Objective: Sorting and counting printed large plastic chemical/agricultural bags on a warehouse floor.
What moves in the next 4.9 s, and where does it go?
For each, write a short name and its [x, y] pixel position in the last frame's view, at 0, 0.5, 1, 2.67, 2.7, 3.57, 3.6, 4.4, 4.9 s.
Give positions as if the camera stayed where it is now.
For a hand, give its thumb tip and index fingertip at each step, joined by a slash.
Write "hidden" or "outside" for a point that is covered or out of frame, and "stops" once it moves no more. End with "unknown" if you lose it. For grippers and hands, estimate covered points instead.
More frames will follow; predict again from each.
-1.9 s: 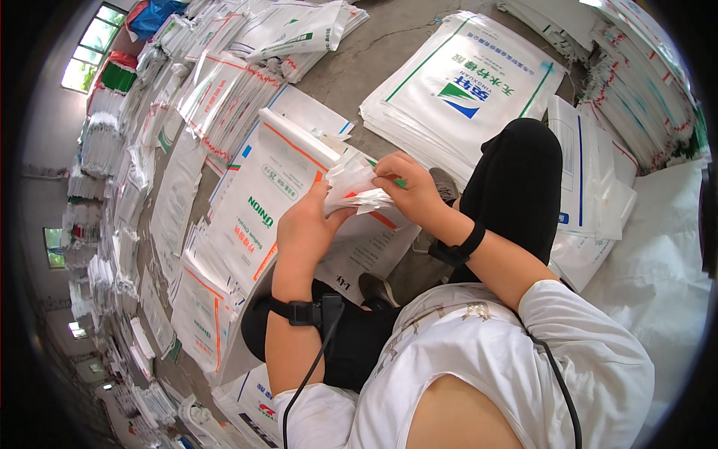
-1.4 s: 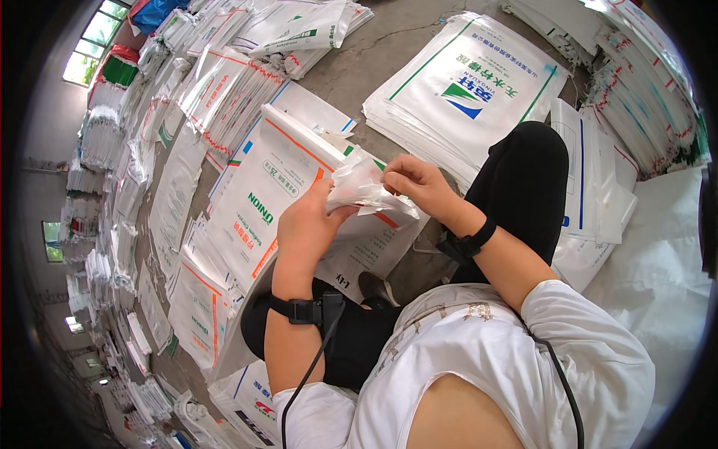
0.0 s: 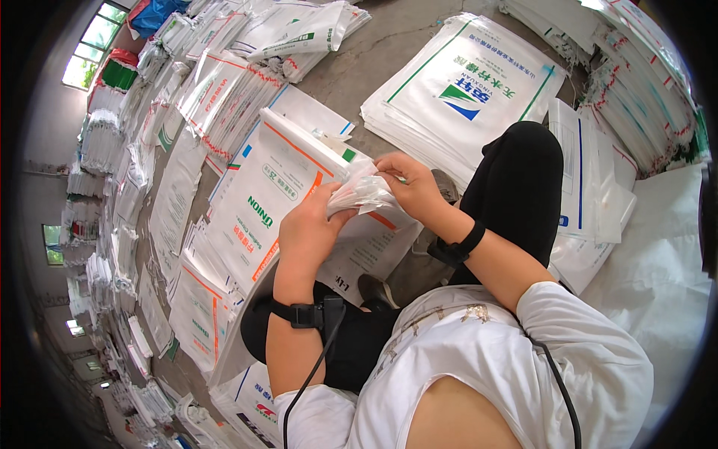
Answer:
bundle of white bags with orange stripes: [348, 236] [350, 234] [304, 254] [288, 269] [289, 270] [268, 250] [271, 249] [269, 265] [318, 256]
left hand: [351, 213]/[336, 186] [358, 206]/[347, 189] [298, 246]/[295, 225] [262, 360]/[255, 359] [262, 361]/[256, 361] [251, 372]/[245, 371] [256, 374]/[250, 372] [350, 228]/[330, 204] [329, 228]/[324, 215]
right hand: [379, 177]/[378, 171] [374, 182]/[355, 163] [358, 209]/[353, 196] [386, 220]/[376, 209] [386, 222]/[375, 211] [345, 204]/[335, 185] [348, 208]/[338, 190] [367, 225]/[345, 191] [360, 226]/[346, 209]

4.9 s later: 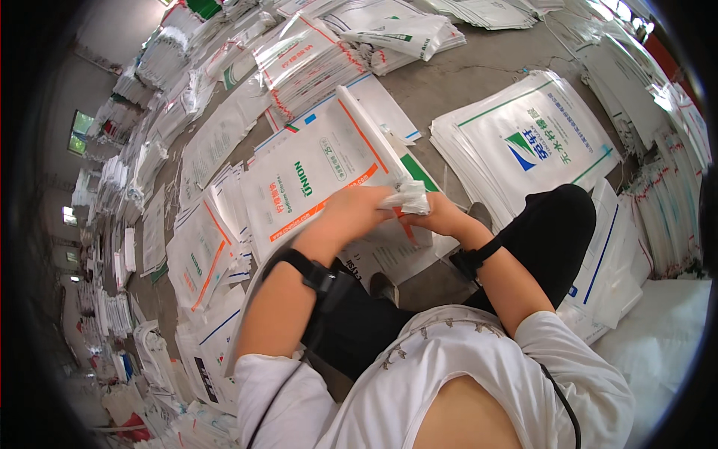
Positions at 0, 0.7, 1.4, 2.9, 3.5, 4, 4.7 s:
bundle of white bags with orange stripes: [359, 238] [325, 233] [305, 219] [315, 186] [307, 184] [306, 180] [319, 177]
left hand: [382, 216]/[380, 202] [257, 317]/[250, 314] [220, 280]/[211, 276] [331, 229]/[324, 220] [317, 230]/[329, 227] [295, 234]/[290, 233] [304, 234]/[306, 233]
right hand: [407, 225]/[399, 206] [413, 217]/[409, 204] [409, 203]/[406, 189] [382, 165]/[393, 150] [358, 144]/[363, 145] [379, 158]/[386, 145] [387, 158]/[396, 150]

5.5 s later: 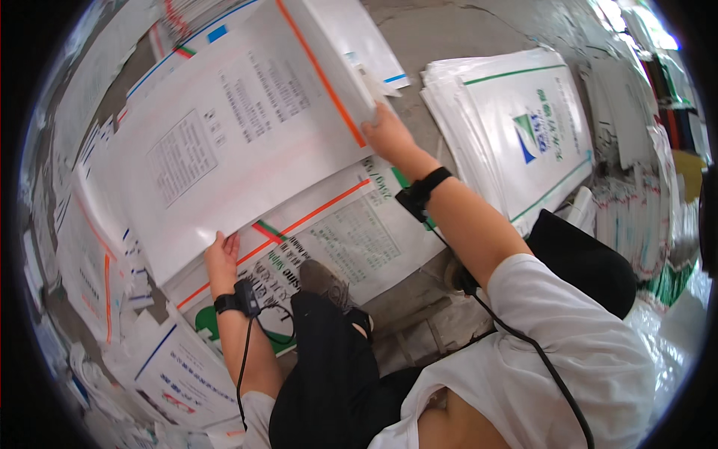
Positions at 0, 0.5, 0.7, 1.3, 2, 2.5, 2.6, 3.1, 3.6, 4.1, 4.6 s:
bundle of white bags with orange stripes: [230, 135] [228, 138] [244, 132] [605, 171] stops
white Yingxuan bag with green stripes: [530, 132] [530, 132] [530, 132] [536, 130] [539, 135] [583, 140] [575, 137] [536, 143] [533, 152] [549, 125] [520, 152]
left hand: [217, 234]/[222, 232] [213, 231]/[223, 235] [219, 225]/[227, 234] [420, 65]/[391, 70] [457, 203]/[449, 205] [513, 193]/[498, 195] [525, 187]/[510, 193] [459, 182]/[450, 164] [508, 156]/[486, 120] [591, 200]/[580, 166] [478, 200]/[461, 184]
right hand: [364, 126]/[374, 104] [443, 103]/[435, 87] [551, 92]/[544, 78] [504, 231]/[513, 215] [518, 221]/[519, 219] [570, 213]/[573, 211] [545, 214]/[547, 212] [510, 219]/[517, 201] [492, 212]/[502, 194] [492, 212]/[475, 217] [480, 221]/[472, 227]

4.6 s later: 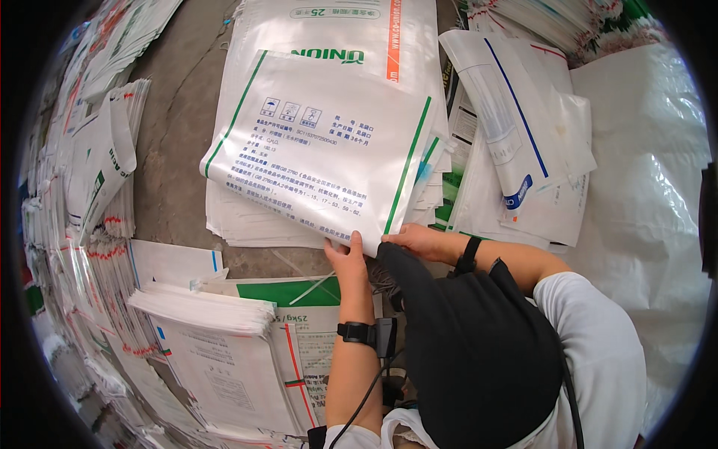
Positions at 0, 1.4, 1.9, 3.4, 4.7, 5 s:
white Yingxuan bag with green stripes: [320, 152] [542, 120] stops
bundle of white bags with orange stripes: [328, 58] [328, 58] [326, 91] [337, 76] [323, 91] [341, 86]
left hand: [352, 236]/[332, 234] [341, 263]/[340, 253] [349, 267]/[348, 258] [345, 262]/[344, 253] [342, 260]/[341, 251] [345, 266]/[344, 258]
right hand: [382, 235]/[384, 246] [546, 194]/[527, 199] [423, 177]/[429, 165] [431, 124]/[434, 124] [389, 158]/[389, 148] [429, 151]/[432, 142]

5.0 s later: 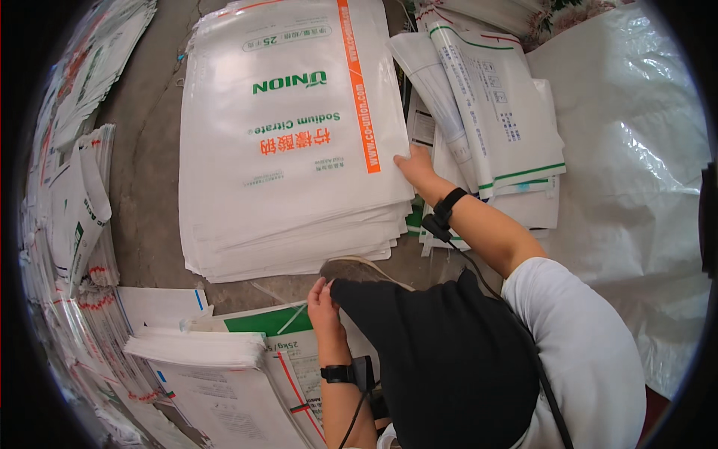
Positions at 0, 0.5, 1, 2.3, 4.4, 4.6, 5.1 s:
bundle of white bags with orange stripes: [292, 112] [281, 112] [262, 126] [240, 266] outside outside outside
left hand: [325, 288]/[322, 280] [319, 292]/[317, 283] [303, 283]/[306, 268] [191, 403]/[176, 384] unknown
right hand: [390, 161]/[392, 152] [358, 141]/[351, 135] [301, 206]/[293, 195] [311, 127]/[319, 108] unknown

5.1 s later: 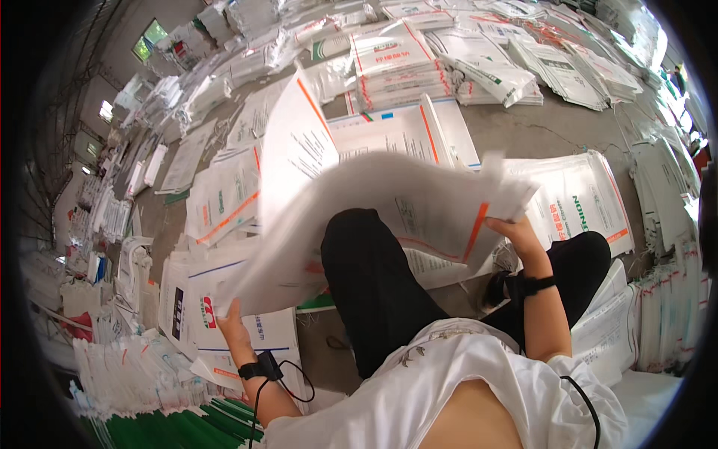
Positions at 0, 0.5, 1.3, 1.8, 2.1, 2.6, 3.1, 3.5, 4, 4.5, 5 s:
bundle of white bags with orange stripes: [365, 191] [368, 204] [396, 205] [412, 207] [418, 206] [420, 210] [416, 206] [400, 205] [385, 216] [392, 222] [390, 208]
left hand: [236, 299]/[227, 290] [243, 288]/[259, 286] [327, 190]/[332, 195] [386, 203]/[387, 195] [411, 192]/[414, 184] [406, 190]/[403, 188] [322, 217]/[322, 211] [294, 236]/[291, 228] [293, 237]/[289, 229] [296, 240]/[294, 233] [289, 250]/[285, 241]
right hand: [490, 216]/[489, 201] [493, 217]/[494, 202] [486, 218]/[488, 204] [485, 220]/[484, 207] [480, 222]/[480, 205] [481, 225]/[489, 191] [484, 227]/[495, 192] [469, 222]/[470, 209] [463, 228]/[462, 210] [483, 230]/[482, 213] [480, 210]/[482, 181]

